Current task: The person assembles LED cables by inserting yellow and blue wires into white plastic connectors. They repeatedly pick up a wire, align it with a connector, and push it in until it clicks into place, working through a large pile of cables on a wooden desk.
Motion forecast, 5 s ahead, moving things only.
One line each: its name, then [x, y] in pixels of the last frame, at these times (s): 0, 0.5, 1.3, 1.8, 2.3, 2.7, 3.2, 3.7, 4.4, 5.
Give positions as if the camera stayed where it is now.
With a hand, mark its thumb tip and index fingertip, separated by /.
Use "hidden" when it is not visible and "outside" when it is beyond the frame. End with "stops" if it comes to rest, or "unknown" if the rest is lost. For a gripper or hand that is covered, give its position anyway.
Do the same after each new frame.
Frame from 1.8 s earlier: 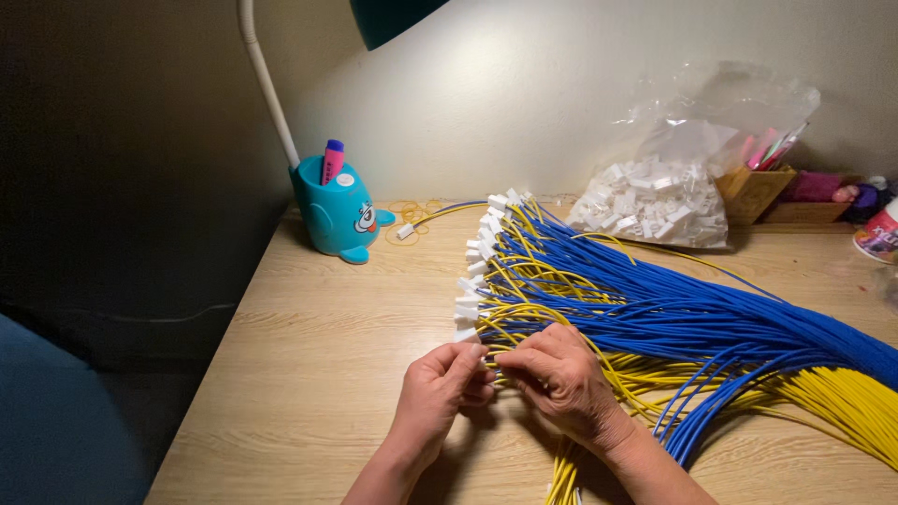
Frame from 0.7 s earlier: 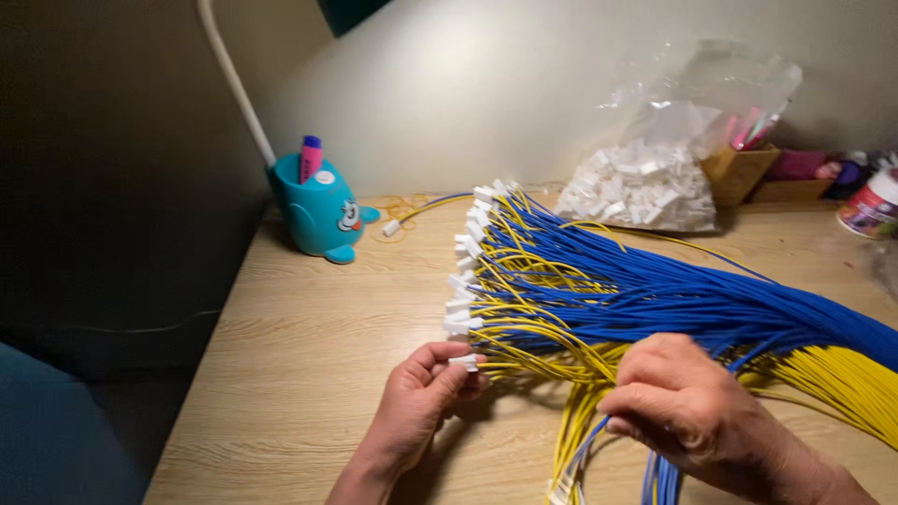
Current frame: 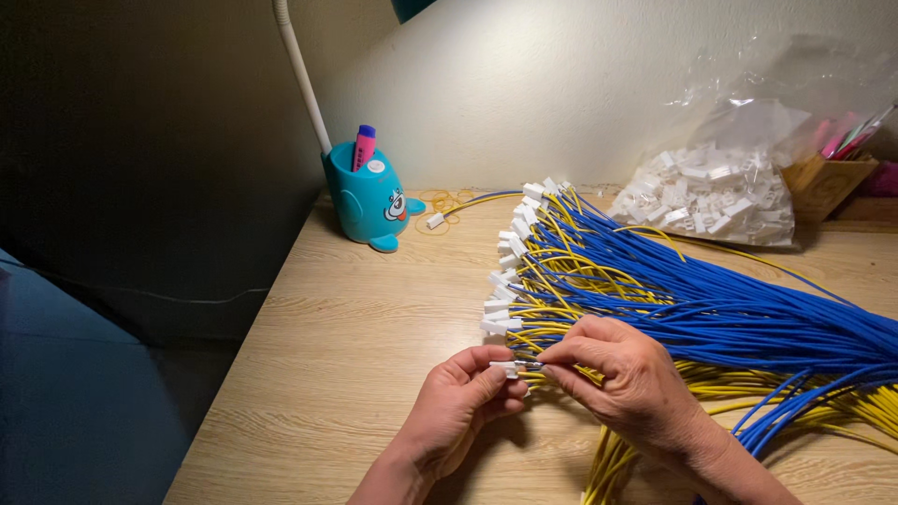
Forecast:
blue wire with metal terminal: [542, 365] [547, 373] [545, 374] [539, 374] [535, 375] [579, 361] hidden hidden hidden hidden
yellow wire with white connector: hidden hidden hidden hidden hidden hidden outside [525, 368] [532, 384] [530, 388]
left hand: [506, 370]/[508, 357] [507, 372]/[510, 358] [512, 374]/[518, 361] [515, 375]/[520, 363] [521, 376]/[527, 366] [509, 363]/[512, 346] [513, 374]/[524, 365] [510, 372]/[522, 357] [519, 381]/[521, 358] [512, 388]/[518, 372]
right hand: [544, 372]/[542, 365] [548, 375]/[547, 371] [545, 374]/[552, 379] [545, 376]/[550, 375] [538, 378]/[535, 370] outside [575, 482]/[566, 470] [606, 387]/[607, 401] [615, 421]/[606, 407] outside

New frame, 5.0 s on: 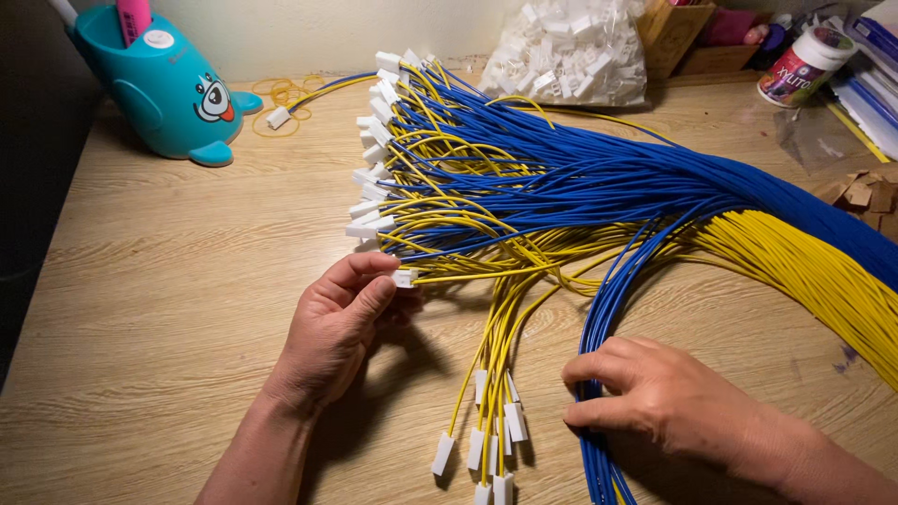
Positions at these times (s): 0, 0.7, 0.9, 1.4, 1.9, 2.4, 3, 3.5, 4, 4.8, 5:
yellow wire with white connector: [408, 279] [405, 272] [404, 270] [399, 270] [402, 269] [401, 270] [409, 275] [400, 259] hidden hidden hidden
blue wire with metal terminal: [589, 393] [464, 272] [441, 250] [446, 267] [443, 264] [443, 263] [431, 271] [467, 245] hidden hidden hidden
yellow wire with white connector: hidden hidden hidden hidden hidden hidden hidden hidden [411, 288] [401, 271] [400, 277]
left hand: [388, 283]/[393, 266] [396, 275]/[402, 260] [395, 274]/[402, 260] [389, 271]/[398, 257] [388, 273]/[399, 259] [389, 272]/[400, 259] [400, 278]/[410, 267] [386, 262]/[394, 249] [372, 278]/[401, 267] [392, 280]/[403, 256] [391, 277]/[404, 263]
right hand: [586, 430]/[576, 422] [489, 278]/[468, 270] [457, 250]/[447, 244] [461, 273]/[463, 280] [458, 271]/[457, 276] [458, 269]/[461, 276] [442, 274]/[451, 283] [431, 358]/[427, 353] [472, 292]/[473, 294] [466, 287]/[474, 293] [461, 296]/[473, 302]

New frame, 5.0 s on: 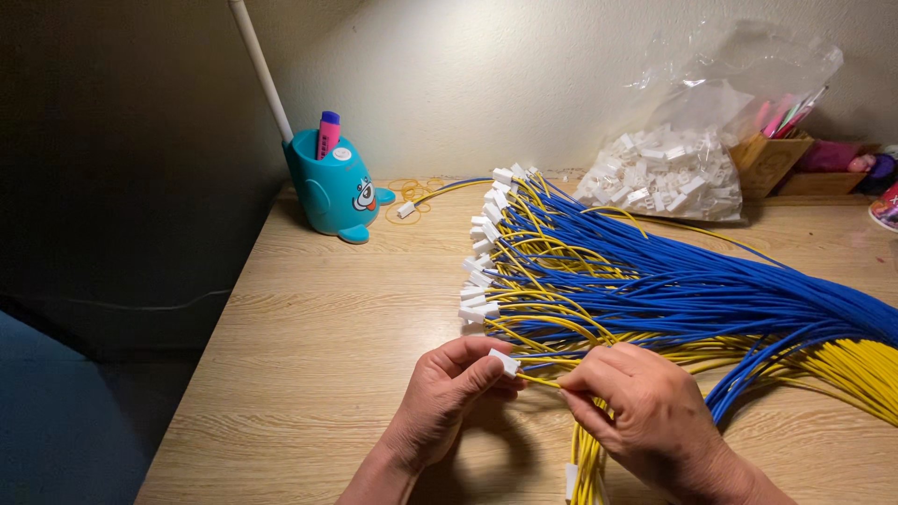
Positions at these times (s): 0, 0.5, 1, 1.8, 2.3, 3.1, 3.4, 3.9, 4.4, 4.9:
yellow wire with white connector: [507, 363] [499, 365] [505, 366] [499, 357] [498, 357] [507, 365] [489, 347] hidden hidden hidden
blue wire with metal terminal: hidden hidden [694, 472] [553, 355] [552, 365] [525, 362] [538, 348] hidden hidden hidden
yellow wire with white connector: hidden hidden hidden hidden hidden hidden hidden [570, 479] [551, 414] [527, 355]
left hand: [499, 362]/[509, 350] [492, 364]/[502, 347] [496, 368]/[507, 350] [493, 355]/[501, 343] [491, 354]/[501, 343] [507, 365]/[512, 358] [486, 344]/[491, 332] [479, 339]/[463, 300] [504, 361]/[522, 349] [511, 370]/[515, 338]
right hand: [562, 390]/[574, 397] outside outside [574, 369]/[569, 358] [576, 376]/[571, 364] [524, 372]/[526, 367] [568, 381]/[557, 358] [580, 472]/[579, 473] [614, 402]/[609, 398] [617, 391]/[610, 386]

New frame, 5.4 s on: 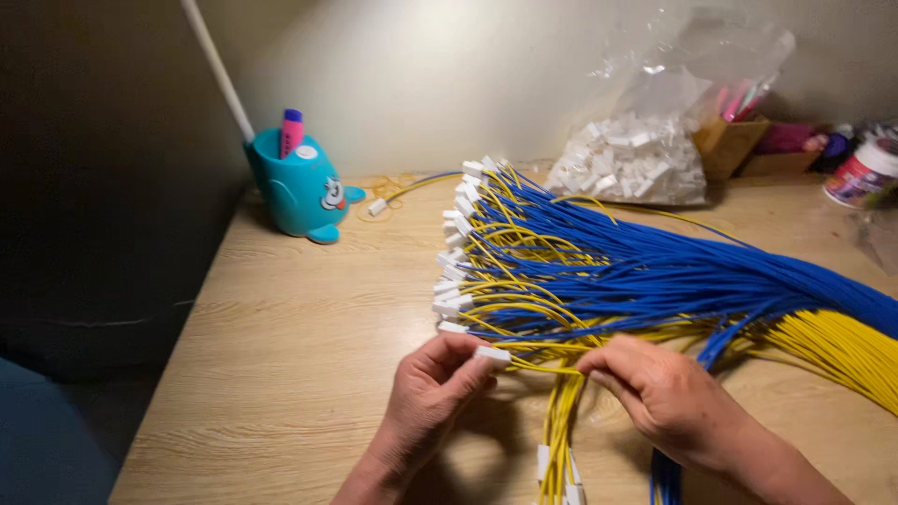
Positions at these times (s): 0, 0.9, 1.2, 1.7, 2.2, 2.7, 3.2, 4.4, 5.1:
blue wire with metal terminal: hidden [667, 501] [667, 469] [660, 413] [542, 360] [539, 349] [540, 362] [532, 357] [524, 363]
left hand: [490, 362]/[487, 355] [482, 360]/[488, 338] [482, 361]/[488, 339] [482, 355]/[489, 337] stops
right hand: [593, 380]/[582, 371] outside outside outside [564, 364]/[546, 353] [571, 371]/[555, 351] [559, 369]/[555, 360] [546, 366]/[543, 357] [535, 372]/[534, 366]

